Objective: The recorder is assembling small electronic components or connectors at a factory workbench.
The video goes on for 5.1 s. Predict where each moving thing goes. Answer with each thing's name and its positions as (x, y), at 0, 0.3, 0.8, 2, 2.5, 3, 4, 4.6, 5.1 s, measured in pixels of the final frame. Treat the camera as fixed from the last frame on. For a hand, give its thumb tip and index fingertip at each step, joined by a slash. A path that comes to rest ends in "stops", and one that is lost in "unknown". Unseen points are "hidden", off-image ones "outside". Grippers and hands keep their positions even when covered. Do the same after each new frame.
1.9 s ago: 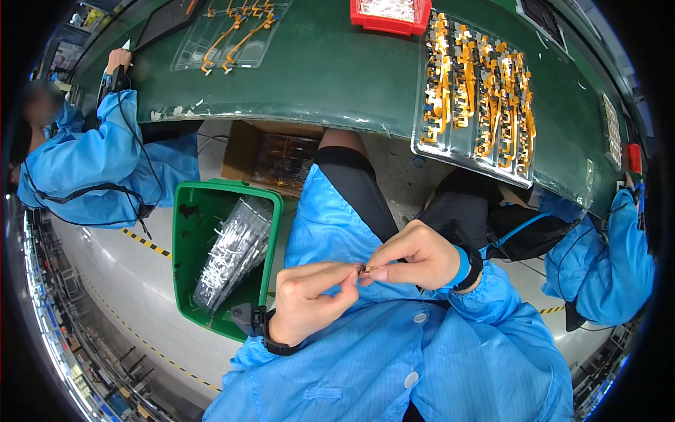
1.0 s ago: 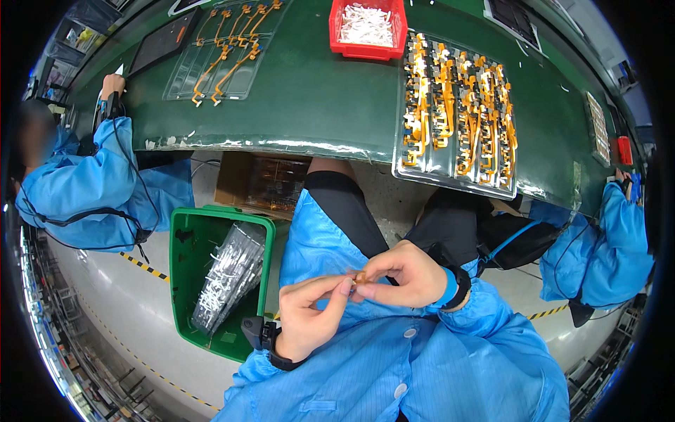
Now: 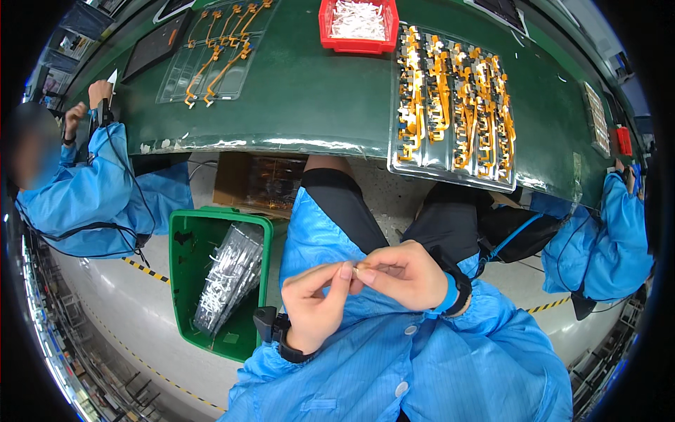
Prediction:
orange flex ribbon cable: (356, 267) (366, 272) (360, 265) (358, 268) (367, 246) (340, 236) hidden (181, 97) (155, 84)
left hand: (348, 268)/(354, 262) (353, 271)/(356, 265) (341, 274)/(342, 264) (352, 276)/(349, 268) (205, 263)/(205, 263) (307, 278)/(317, 263) (76, 146)/(83, 128) (177, 78)/(182, 79) (154, 67)/(160, 70)
right hand: (366, 274)/(359, 279) (370, 288)/(364, 282) (371, 275)/(363, 270) (376, 280)/(364, 269) (377, 255)/(365, 255) (353, 244)/(340, 236) (404, 248)/(399, 245) (450, 248)/(443, 247) (427, 248)/(422, 248)

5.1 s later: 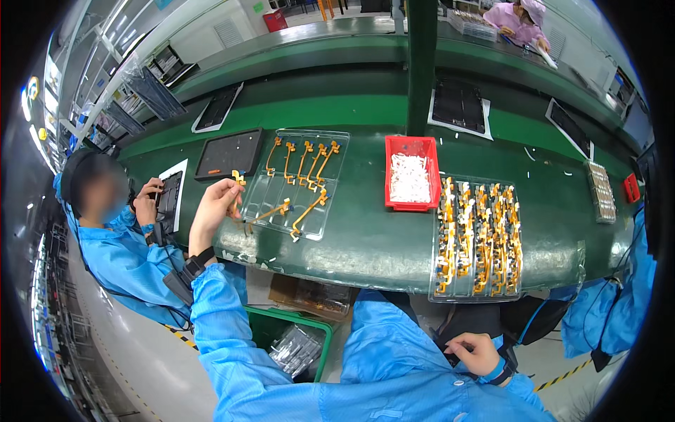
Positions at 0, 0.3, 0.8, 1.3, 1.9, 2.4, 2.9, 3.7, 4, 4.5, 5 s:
orange flex ribbon cable: (238, 203) (252, 214) (248, 216) (246, 218) (244, 224) (254, 225) (259, 213) stops
orange flex ribbon cable: (270, 213) (270, 213) (270, 213) (278, 213) (279, 205) (283, 206) (279, 212) stops
left hand: (240, 189)/(244, 192) (246, 196)/(254, 199) (240, 199)/(248, 201) (242, 201)/(248, 201) (237, 206)/(244, 206) (257, 208)/(257, 205) (259, 204)/(256, 200) (336, 259)/(349, 260) (363, 260)/(374, 265) (385, 260)/(391, 268) (284, 267)/(296, 273)
right hand: (453, 345)/(450, 346) (432, 337)/(429, 336) (286, 252)/(278, 235) (277, 243)/(270, 221) (278, 245)/(270, 227) (275, 245)/(269, 225) (286, 273)/(283, 272) (340, 368)/(334, 327) (371, 365)/(373, 350) (383, 377)/(397, 367) (367, 385)/(379, 384)

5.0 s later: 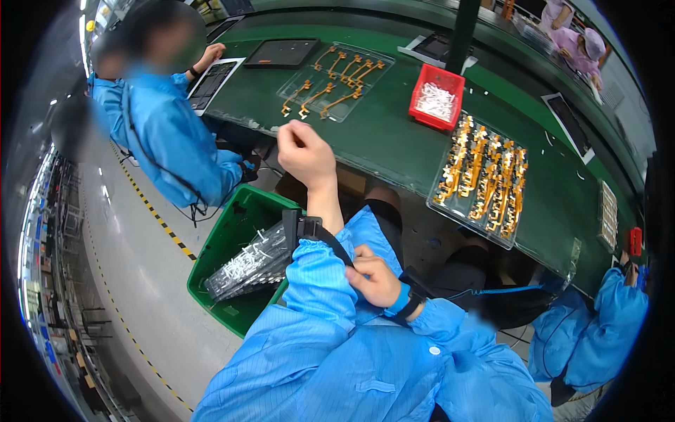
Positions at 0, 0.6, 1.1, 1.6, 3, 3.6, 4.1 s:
left hand: (308, 122)/(316, 132) (394, 174)/(386, 183) (285, 127)/(295, 144) (282, 358)/(272, 362) (299, 301)/(286, 295) (487, 178)/(483, 186) (520, 312)/(534, 293)
right hand: (341, 275)/(353, 283) (304, 286)/(317, 283) (346, 274)/(341, 266) (467, 338)/(468, 338) (490, 340)/(484, 346) (535, 259)/(534, 263) (528, 275)/(528, 271)

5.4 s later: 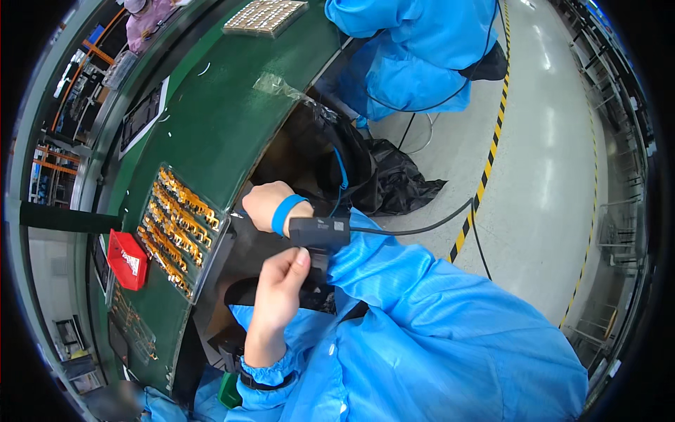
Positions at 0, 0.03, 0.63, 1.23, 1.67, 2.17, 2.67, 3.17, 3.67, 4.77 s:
orange flex ribbon cable: hidden hidden hidden hidden hidden hidden hidden hidden (176, 270) (200, 302)
left hand: (303, 246)/(316, 265) (305, 256)/(317, 273) (376, 243)/(370, 248) (382, 283)/(379, 279) (366, 297)/(357, 311) (404, 262)/(379, 285) (219, 304)/(220, 307) (184, 277)/(175, 275) (184, 272)/(183, 277) (213, 326)/(206, 320)
right hand: (264, 215)/(266, 212) (262, 216)/(264, 214) (259, 241)/(261, 240) (261, 297)/(266, 294) (216, 191)/(225, 200) (224, 198)/(234, 205) (241, 185)/(253, 186) (217, 214)/(207, 196) (190, 281)/(178, 271) (186, 287)/(192, 295)

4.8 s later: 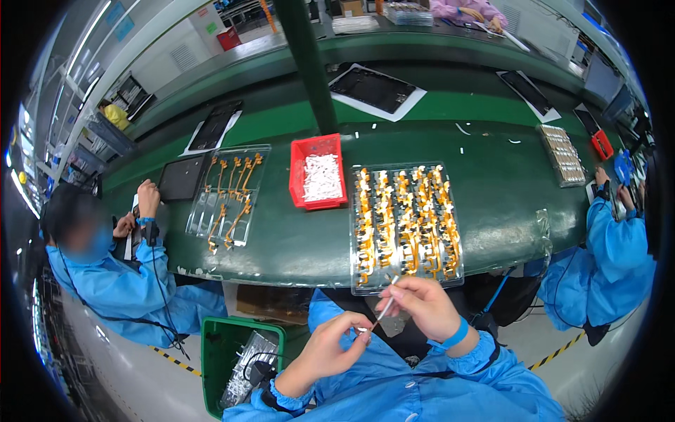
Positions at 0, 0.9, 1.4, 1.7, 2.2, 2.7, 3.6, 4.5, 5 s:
orange flex ribbon cable: (384, 310) (360, 348) (341, 323) (340, 321) (358, 327) (362, 330) (329, 344) (343, 364) (339, 346)
white backing paper strip: (385, 308) (360, 349) (339, 321) (340, 321) (357, 328) (362, 329) (328, 346) (337, 361) (339, 346)
left hand: (367, 335)/(367, 325) (359, 333)/(356, 328) (344, 335)/(337, 333) (350, 342)/(343, 339) (355, 353)/(351, 348) (360, 352)/(356, 346) (248, 379)/(238, 373) (257, 366)/(272, 375) (344, 352)/(352, 343)
right hand: (393, 291)/(378, 294) (364, 332)/(363, 337) (353, 341)/(348, 336) (358, 350)/(352, 343) (359, 350)/(357, 356) (363, 347)/(356, 352) (342, 354)/(335, 358) (350, 358)/(344, 363) (361, 362)/(357, 361)

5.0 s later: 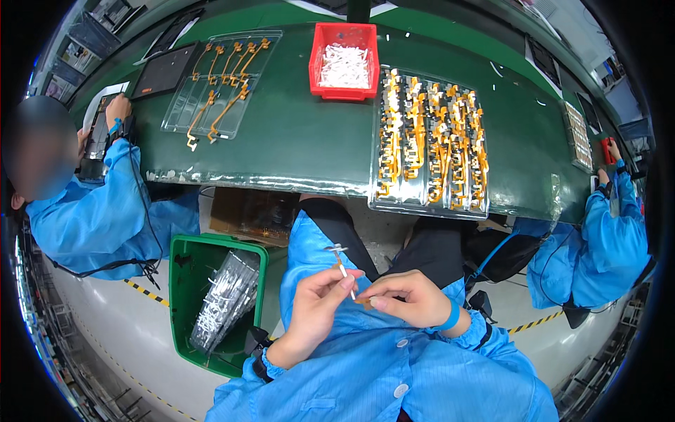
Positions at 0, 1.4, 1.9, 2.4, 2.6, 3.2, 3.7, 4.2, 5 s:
orange flex ribbon cable: (345, 275) (339, 265) (337, 266) (321, 272) (319, 273) (300, 261) (282, 287) (293, 292) (300, 298)
white backing paper strip: (345, 275) hidden hidden (328, 300) (325, 301) (226, 332) hidden hidden hidden
left hand: (351, 284)/(359, 272) (340, 287)/(343, 285) (342, 290)/(337, 287) (324, 295)/(318, 292) (320, 298)/(315, 296) (215, 331)/(213, 330) (261, 306)/(257, 299) (287, 294)/(283, 293) (298, 294)/(291, 292)
right hand: (374, 299)/(365, 297) (347, 274)/(347, 265) (344, 277)/(344, 267) (326, 281)/(328, 271) (324, 283)/(325, 273) (305, 270)/(305, 257) (291, 296)/(287, 288) (297, 304)/(297, 296) (301, 289)/(300, 295)

